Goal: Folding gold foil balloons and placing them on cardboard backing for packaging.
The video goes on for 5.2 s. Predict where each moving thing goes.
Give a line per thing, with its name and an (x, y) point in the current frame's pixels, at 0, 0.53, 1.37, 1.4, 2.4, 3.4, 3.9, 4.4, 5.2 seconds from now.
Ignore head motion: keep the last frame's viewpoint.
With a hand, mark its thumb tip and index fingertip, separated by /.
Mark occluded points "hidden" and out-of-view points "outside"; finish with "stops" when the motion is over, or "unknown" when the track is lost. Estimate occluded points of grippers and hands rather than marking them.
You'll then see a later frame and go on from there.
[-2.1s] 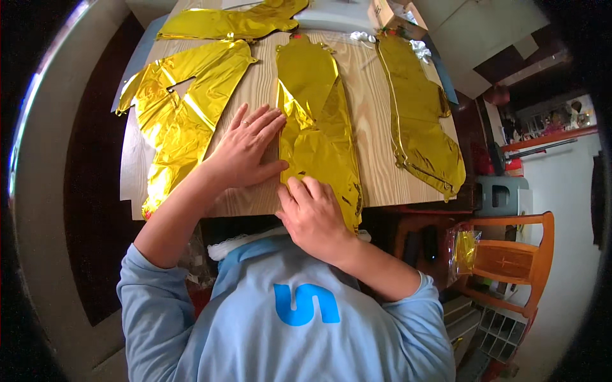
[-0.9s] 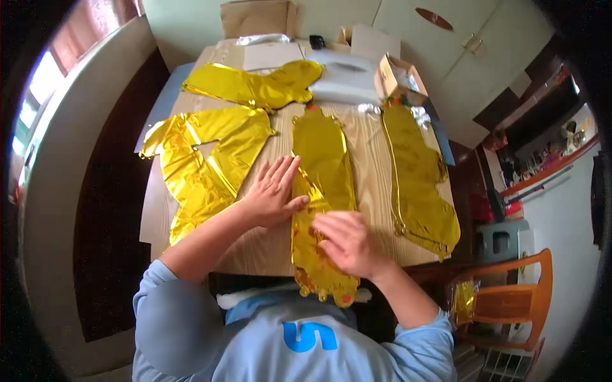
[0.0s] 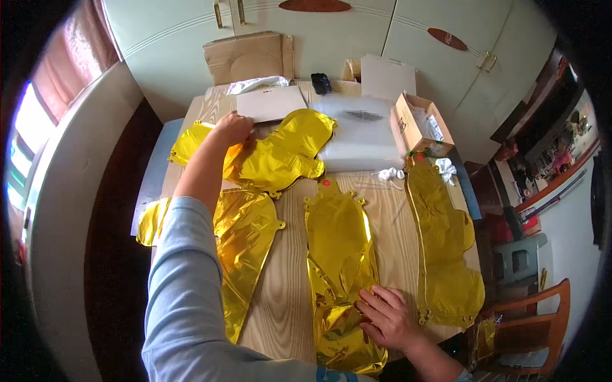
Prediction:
long folded gold foil balloon: (342, 272) (342, 272) (342, 272) (342, 272) (342, 272) (342, 272) (342, 272) (345, 284) (343, 327)
cardboard backing card with FALL print: hidden hidden hidden hidden (296, 229) (200, 210) (272, 244) (369, 301) (345, 332)
grey cardboard backing card: (271, 103) (273, 101) (352, 231) (356, 237) (345, 207) (275, 103) (270, 119) (270, 119) hidden
left hand: (246, 129)/(243, 130) (234, 126)/(235, 128) (278, 277)/(278, 240) (269, 269)/(278, 238) (298, 195)/(307, 199) (163, 238)/(168, 225) (225, 281)/(229, 282) (327, 369)/(325, 343) (308, 365)/(323, 356)
right hand: (362, 324)/(360, 305) (362, 323)/(360, 304) (400, 250)/(392, 234) (401, 256)/(392, 239) (340, 268)/(357, 240) (315, 120)/(305, 103) (369, 256)/(329, 255) (397, 325)/(396, 314) (374, 369)/(371, 362)

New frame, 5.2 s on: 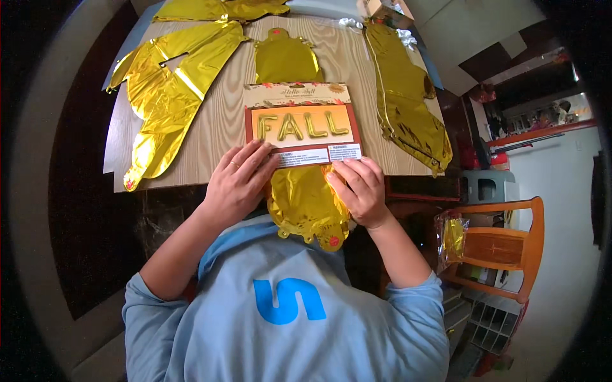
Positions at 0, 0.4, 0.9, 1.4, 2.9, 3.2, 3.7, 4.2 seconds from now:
long folded gold foil balloon: (302, 177) (301, 184) (305, 144) (313, 149) (295, 145) (295, 133) (282, 126) (277, 126)
cardboard backing card with FALL print: (301, 124) (304, 130) (269, 124) (277, 136) (244, 123) (242, 126) (232, 128) (229, 130)
left hand: (261, 181)/(277, 156) (259, 181)/(275, 161) (265, 170)/(265, 168) (259, 181)/(262, 164) (245, 183)/(265, 172) (255, 200)/(264, 176) stops
right hand: (337, 187)/(333, 174) (340, 182)/(337, 167) (334, 169)/(349, 160) (324, 178)/(321, 166) (318, 198)/(310, 192) (322, 192)/(321, 191) (318, 182)/(315, 163) (318, 183)/(312, 161)

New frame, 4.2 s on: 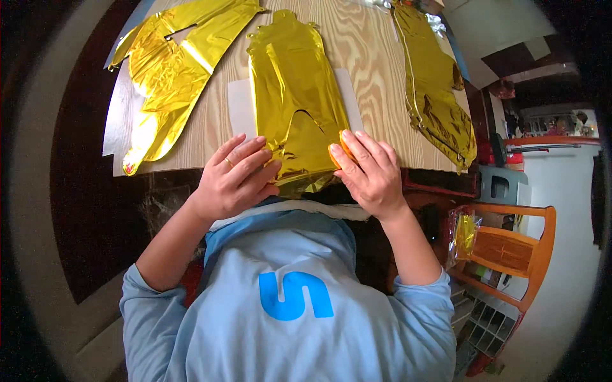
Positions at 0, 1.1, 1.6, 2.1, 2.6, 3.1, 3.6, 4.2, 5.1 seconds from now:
long folded gold foil balloon: (296, 105) (304, 102) (334, 49) (327, 73) (325, 91) (332, 59) (327, 106) (323, 84) (316, 115)
cardboard backing card with FALL print: (242, 108) (275, 65) (275, 65) (275, 65) (275, 65) (275, 65) (381, 131) (347, 166) (310, 208)
left hand: (273, 188)/(277, 164) (262, 173)/(270, 160) (269, 121)/(285, 111) (271, 153)/(291, 134) (334, 88)/(354, 63) (329, 147)/(333, 87) (294, 173)/(315, 146) (295, 148)/(311, 119) (255, 133)/(220, 86)
right hand: (339, 171)/(334, 147) (352, 170)/(349, 152) (376, 129)/(376, 111) (299, 177)/(302, 129) (294, 176)/(287, 132) (327, 164)/(338, 134) (378, 157)/(373, 168) (379, 161)/(370, 162) (363, 185)/(360, 171)

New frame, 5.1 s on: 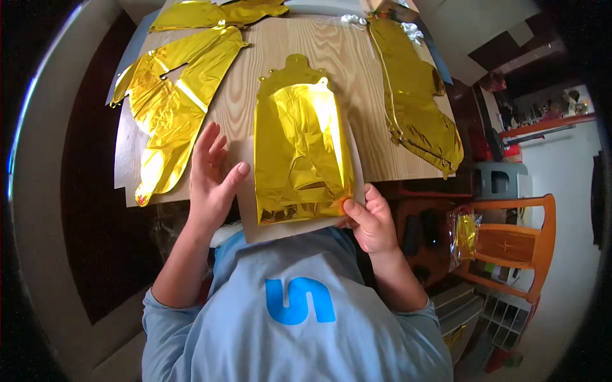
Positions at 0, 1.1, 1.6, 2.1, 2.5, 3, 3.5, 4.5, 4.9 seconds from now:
long folded gold foil balloon: (300, 143) (304, 111) (302, 106) (304, 103) (303, 99) (301, 94) (307, 93) (312, 96) (293, 106)
cardboard backing card with FALL print: (296, 227) (299, 186) (257, 117) (257, 117) (257, 117) (257, 117) (257, 117) (257, 117) (304, 178)
left hand: (248, 166)/(214, 125) (262, 134)/(248, 83) (288, 191)/(297, 159) (278, 181)/(282, 158) (286, 164)/(285, 153) (296, 148)/(299, 126) (305, 141)/(307, 99) (308, 151)/(319, 102) (286, 198)/(298, 136)
right hand: (347, 202)/(344, 189) (345, 164)/(354, 165) (308, 197)/(304, 155) (300, 198)/(302, 149) (308, 155)/(321, 117) (298, 155)/(323, 107) (306, 168)/(336, 121) (309, 188)/(334, 139) (320, 189)/(326, 141)

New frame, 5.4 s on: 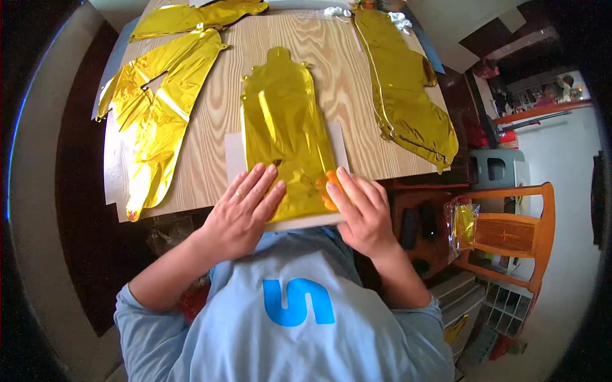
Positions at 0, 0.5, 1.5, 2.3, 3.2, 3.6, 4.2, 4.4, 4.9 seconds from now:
long folded gold foil balloon: (285, 138) (298, 178) (291, 202) (297, 275) (308, 162) (306, 164) (297, 160) (297, 158) (292, 156)
cardboard backing card with FALL print: (296, 222) (300, 270) (294, 292) (294, 302) (295, 218) (292, 217) (293, 212) stops
left hand: (267, 213)/(281, 181) (265, 265)/(263, 203) (252, 220)/(233, 160) (253, 283)/(240, 271) (304, 173)/(298, 126) (302, 159)/(303, 122) (289, 166)/(295, 136) (278, 207)/(283, 151) (266, 200)/(273, 168)
right hand: (341, 209)/(336, 180) (337, 209)/(327, 189) (341, 205)/(346, 163) (339, 260)/(341, 248) (330, 131)/(341, 108) (331, 204)/(328, 175) (332, 191)/(319, 166) stops

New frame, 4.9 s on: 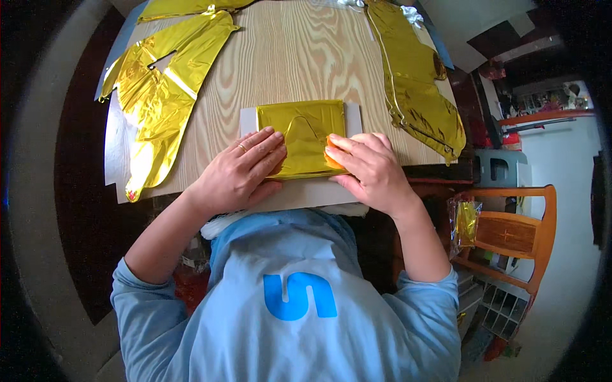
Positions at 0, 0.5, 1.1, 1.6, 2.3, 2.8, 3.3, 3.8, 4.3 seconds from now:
long folded gold foil balloon: (302, 138) (305, 137) (307, 138) (308, 133) (318, 120) (307, 112) (309, 109) (299, 109) (294, 109)
cardboard backing card with FALL print: (301, 193) (301, 193) (301, 193) (301, 193) (326, 176) (310, 191) (306, 195) stops
left hand: (273, 183)/(282, 150) (268, 174)/(279, 156) (263, 176)/(275, 158) (262, 162)/(276, 141) (254, 133)/(261, 120) (264, 171)/(277, 156) (267, 176)/(284, 154) (267, 184)/(278, 170) (265, 189)/(282, 170)
right hand: (343, 177)/(331, 152) (343, 168)/(335, 153) (349, 172)/(345, 156) (355, 168)/(361, 154) (391, 169)/(382, 157) (363, 173)/(360, 177) (344, 182)/(345, 159) (351, 175)/(350, 162) (353, 169)/(353, 159)

